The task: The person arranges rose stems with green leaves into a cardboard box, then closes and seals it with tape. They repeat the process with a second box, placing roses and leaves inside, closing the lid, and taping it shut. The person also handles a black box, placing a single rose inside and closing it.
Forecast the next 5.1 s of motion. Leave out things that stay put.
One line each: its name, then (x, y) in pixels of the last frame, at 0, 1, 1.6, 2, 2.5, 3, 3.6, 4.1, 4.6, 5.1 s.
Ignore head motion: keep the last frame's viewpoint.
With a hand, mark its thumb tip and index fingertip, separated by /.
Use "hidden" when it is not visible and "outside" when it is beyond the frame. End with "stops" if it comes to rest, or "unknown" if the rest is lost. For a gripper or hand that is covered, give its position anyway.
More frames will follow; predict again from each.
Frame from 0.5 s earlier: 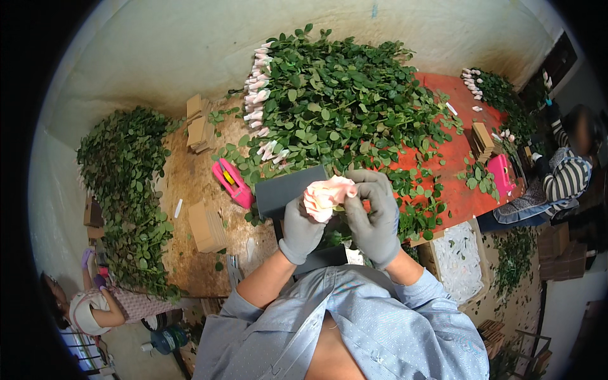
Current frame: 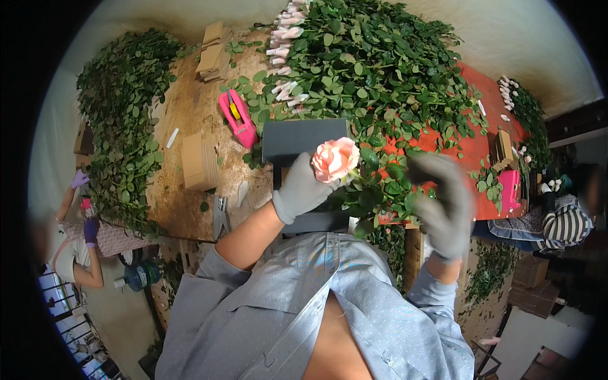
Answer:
open pink rose with leafy stem: (353, 182) (306, 196) (298, 199) (296, 201) (306, 199) (318, 198) stops
pink rosebud with leafy stem: hidden hidden hidden hidden hidden hidden hidden (338, 91) (335, 102) (297, 107)
white mesh bud sleeve: (298, 100) (298, 100) (298, 100) (298, 100) (298, 100) (298, 100) (298, 100) (298, 100) (298, 121) (225, 168)
left hand: (340, 173)/(344, 154) (293, 199)/(286, 196) (273, 190)/(268, 182) (286, 230)/(282, 210) (290, 231)/(299, 210) (288, 225)/(295, 207) (290, 225)/(295, 207) (293, 227)/(297, 211) (295, 231)/(296, 216) (291, 225)/(294, 212)
right hand: (411, 197)/(421, 167) (337, 191)/(336, 187) (307, 189)/(305, 183) (303, 201)/(300, 195) (304, 201)/(295, 196) (330, 188)/(328, 177) (359, 190)/(358, 180) (347, 85)/(345, 78) (343, 89)/(344, 85) (336, 98)/(320, 80)

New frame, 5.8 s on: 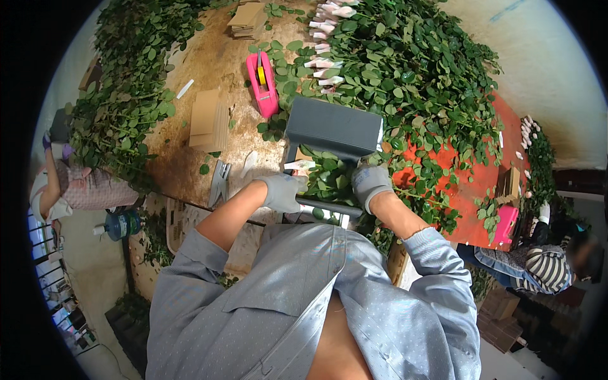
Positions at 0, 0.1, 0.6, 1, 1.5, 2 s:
pink rosebud with leafy stem: (337, 175) (334, 176) (327, 185) stops
white mesh bud sleeve: (299, 165) (299, 165) (296, 173) (298, 174) (266, 156) (274, 164)
left hand: (296, 208)/(302, 187) (294, 209)/(300, 192) (299, 212)/(306, 194) (294, 172)/(293, 163) (259, 161)/(255, 156) (292, 195)/(300, 189)
right hand: (356, 178)/(358, 176) (335, 171)/(333, 165) (316, 176)/(304, 165) stops

